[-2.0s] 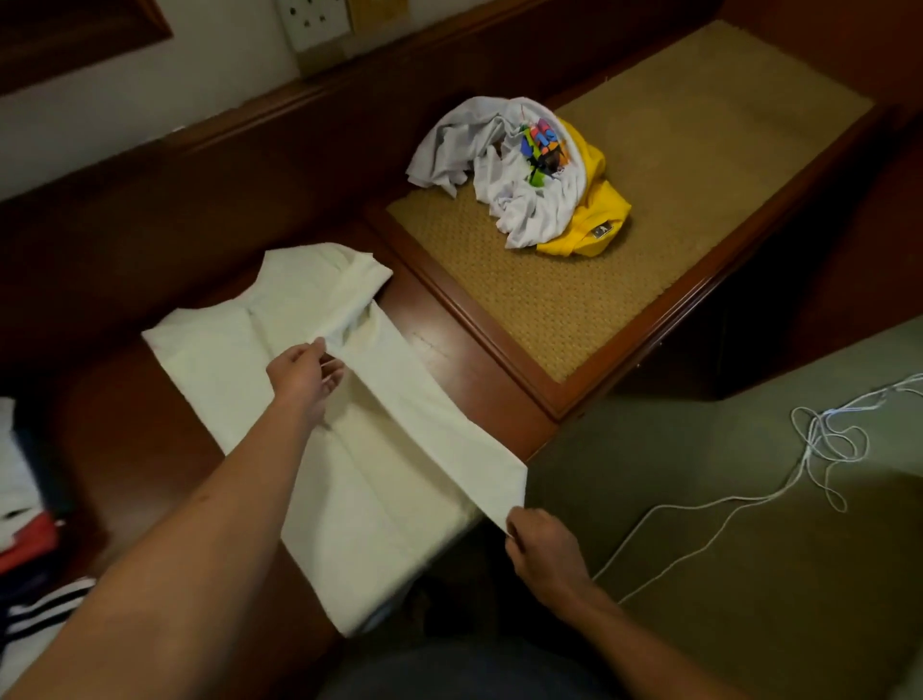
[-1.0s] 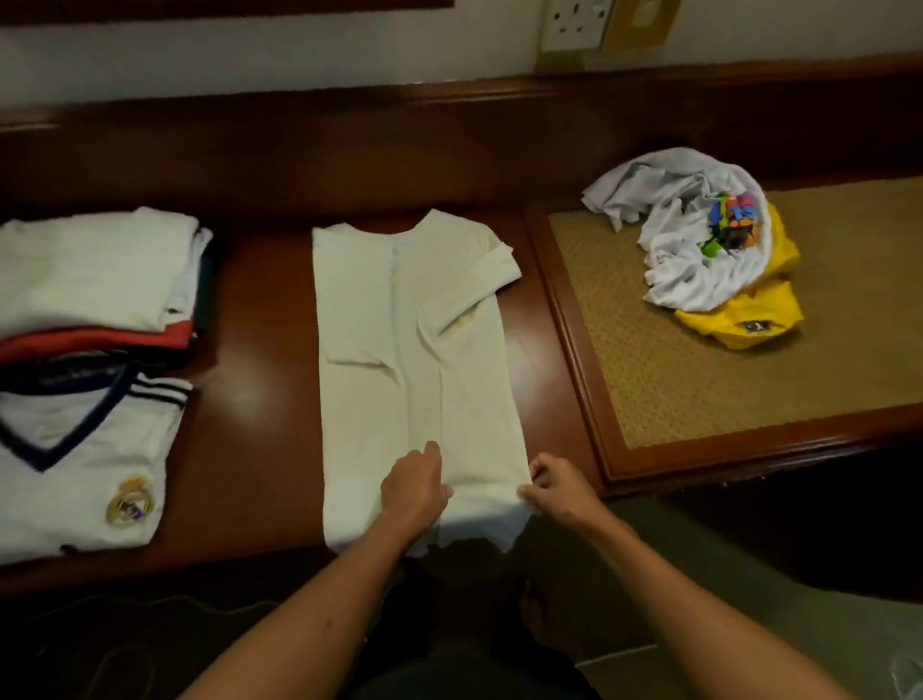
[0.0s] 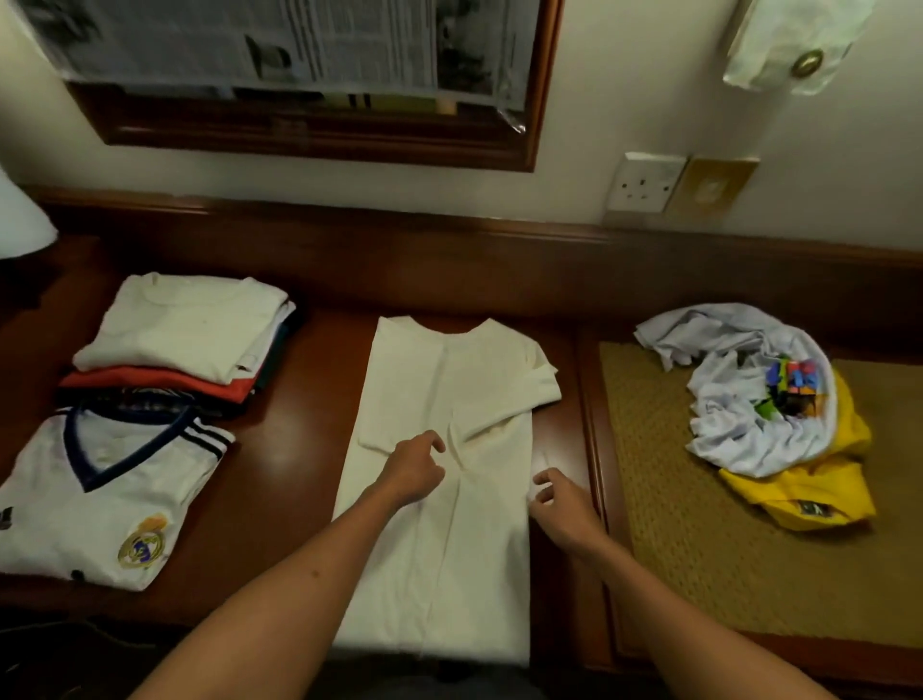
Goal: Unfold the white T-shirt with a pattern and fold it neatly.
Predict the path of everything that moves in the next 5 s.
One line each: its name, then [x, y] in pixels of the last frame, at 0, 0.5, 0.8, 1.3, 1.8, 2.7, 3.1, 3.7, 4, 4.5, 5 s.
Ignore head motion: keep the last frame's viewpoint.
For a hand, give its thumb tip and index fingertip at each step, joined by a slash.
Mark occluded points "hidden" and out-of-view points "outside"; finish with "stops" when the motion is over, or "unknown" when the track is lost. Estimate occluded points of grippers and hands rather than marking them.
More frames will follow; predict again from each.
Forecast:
cream T-shirt with football player print: [444, 483] [457, 453] [454, 448] [448, 451] [445, 455] [443, 465] [442, 463] [442, 473] [438, 458] [427, 463] [436, 467]
left hand: [440, 469]/[443, 453] [485, 417]/[476, 396] [480, 405]/[479, 397] [428, 387]/[418, 398] [425, 424]/[405, 407] [507, 444]/[504, 431] [443, 471]/[446, 466] [464, 403]/[468, 402] [509, 359]/[513, 353] [506, 359]/[503, 361] [515, 353]/[510, 346]
right hand: [532, 501]/[534, 486] [543, 391]/[559, 373] [528, 356]/[536, 355] [485, 337]/[482, 336] [405, 361]/[410, 351] [538, 374]/[540, 364] [513, 463]/[516, 450] [507, 460]/[506, 465] [496, 440]/[499, 454] [500, 445]/[502, 445] [516, 459]/[519, 456]

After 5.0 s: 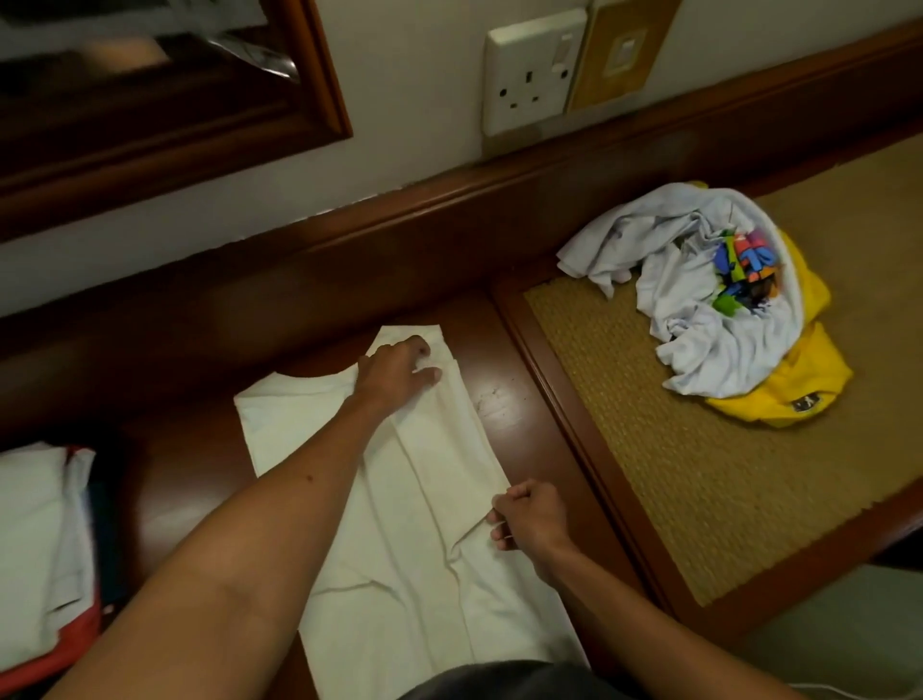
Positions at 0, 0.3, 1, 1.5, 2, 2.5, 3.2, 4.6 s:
cream T-shirt with football player print: [407, 527] [409, 512] [413, 523] [413, 523] outside outside [423, 550] [399, 528]
left hand: [439, 367]/[426, 356] [388, 437]/[380, 418] outside outside outside outside [323, 649]/[333, 666] outside
right hand: [502, 504]/[504, 503] [514, 515]/[525, 514] outside outside outside outside [513, 538]/[521, 575] [579, 647]/[573, 647]

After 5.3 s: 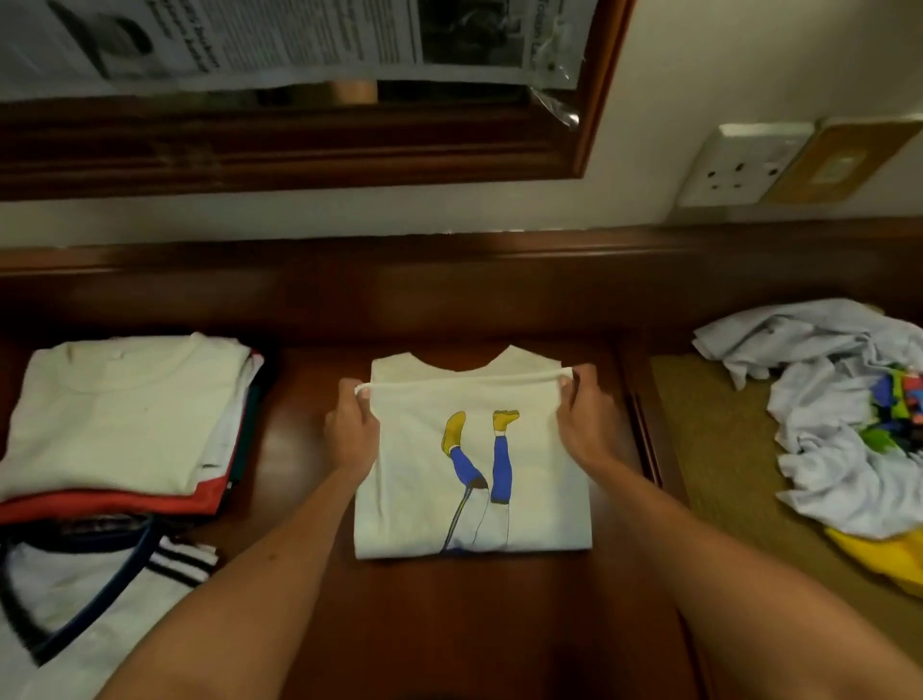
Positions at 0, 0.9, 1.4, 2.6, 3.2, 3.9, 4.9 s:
cream T-shirt with football player print: [473, 455] [477, 440] [482, 440] [472, 495] [468, 500] [356, 671] [119, 626]
left hand: [364, 391]/[363, 392] [376, 502]/[374, 507] [346, 534]/[359, 530] [375, 437]/[367, 440] [396, 492]/[382, 493] outside/[250, 624] outside
right hand: [565, 376]/[570, 377] [353, 460]/[361, 446] [381, 461]/[383, 440] [565, 462]/[573, 465] [536, 497]/[543, 502] outside/[425, 619] outside/[144, 669]

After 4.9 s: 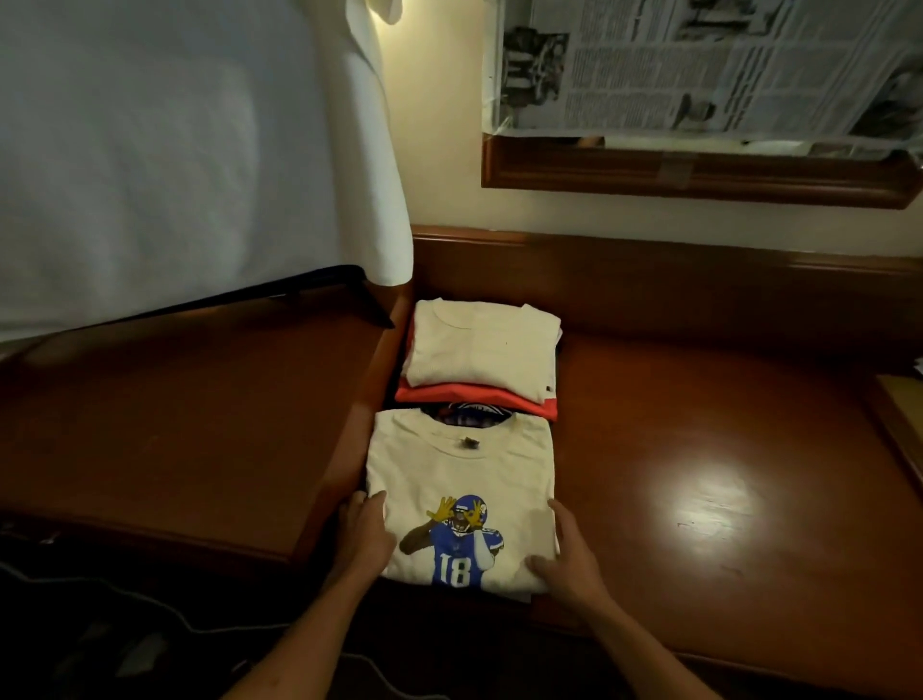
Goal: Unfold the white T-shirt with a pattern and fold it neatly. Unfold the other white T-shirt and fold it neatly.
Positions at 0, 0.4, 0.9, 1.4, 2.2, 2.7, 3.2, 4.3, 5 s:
cream T-shirt with football player print: [461, 502] [459, 509] [458, 505] [435, 492] stops
white T-shirt with multicolored print: [917, 367] [917, 367] [917, 367] [917, 367] outside outside outside outside outside
left hand: [380, 527]/[379, 486] [392, 555]/[393, 496] [402, 540]/[395, 494] [663, 509]/[662, 489] outside outside [813, 534]/[815, 551] [807, 525]/[820, 535] [789, 509]/[792, 511]
right hand: [528, 562]/[546, 505] [515, 578]/[543, 527] [533, 554]/[548, 518] [774, 520]/[774, 504] outside outside outside outside [919, 451]/[915, 451]

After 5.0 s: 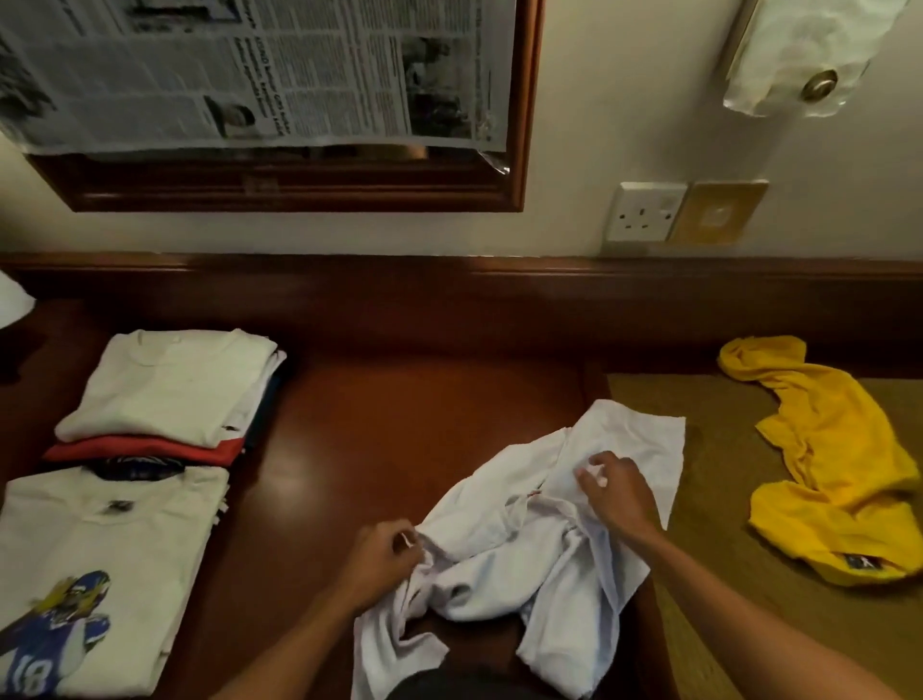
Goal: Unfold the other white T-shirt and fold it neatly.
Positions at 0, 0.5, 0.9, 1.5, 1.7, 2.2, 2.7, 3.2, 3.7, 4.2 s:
white T-shirt with multicolored print: [526, 541] [544, 522] [526, 572] outside outside outside outside outside outside outside
left hand: [422, 550]/[424, 554] [447, 514]/[447, 497] [448, 598]/[442, 594] outside outside outside outside/[180, 692] [107, 658]/[100, 652] [141, 604]/[169, 576] [213, 596]/[226, 532]
right hand: [576, 468]/[585, 465] [592, 515]/[585, 515] [545, 611]/[534, 586] outside outside outside outside outside outside [783, 684]/[745, 592]

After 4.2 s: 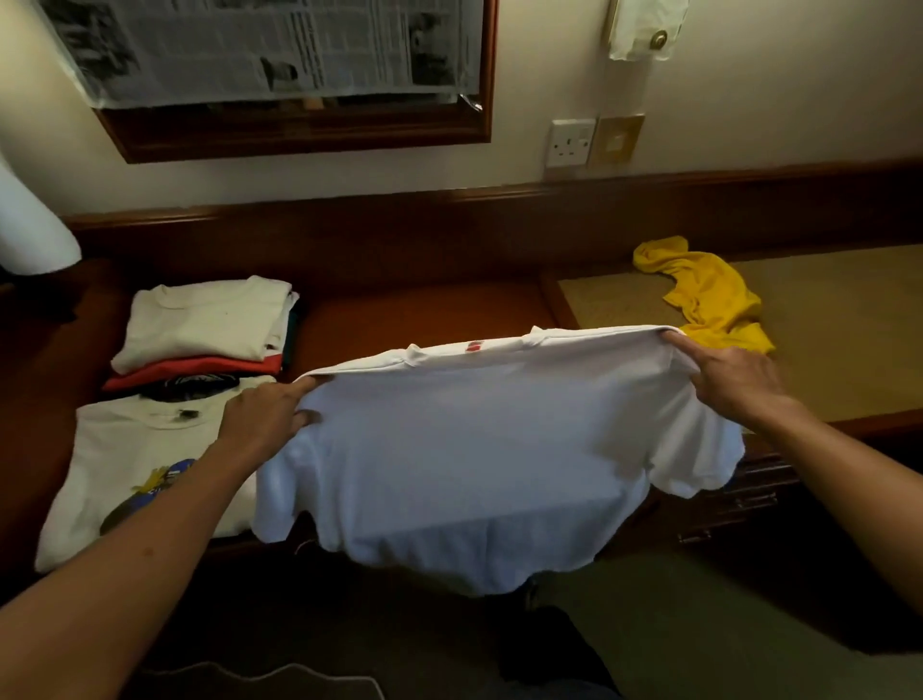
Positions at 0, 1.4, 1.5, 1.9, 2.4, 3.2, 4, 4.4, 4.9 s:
white T-shirt with multicolored print: [483, 455] [495, 365] [494, 362] [499, 380] [496, 398] [498, 369] [568, 324] [560, 305] [517, 364]
left hand: [322, 409]/[320, 371] [385, 320]/[386, 296] [391, 316]/[385, 291] [433, 433]/[420, 421] [411, 471]/[386, 438] [557, 337]/[554, 330] [645, 289]/[644, 291] [633, 279]/[637, 273] [459, 364]/[460, 350]
right hand: [689, 370]/[662, 325] [577, 291]/[582, 269] [579, 285]/[586, 263] [592, 410]/[592, 401] [619, 445]/[627, 415] [651, 351]/[647, 362] [645, 333]/[655, 339] [652, 329]/[663, 327] [544, 329]/[542, 324]

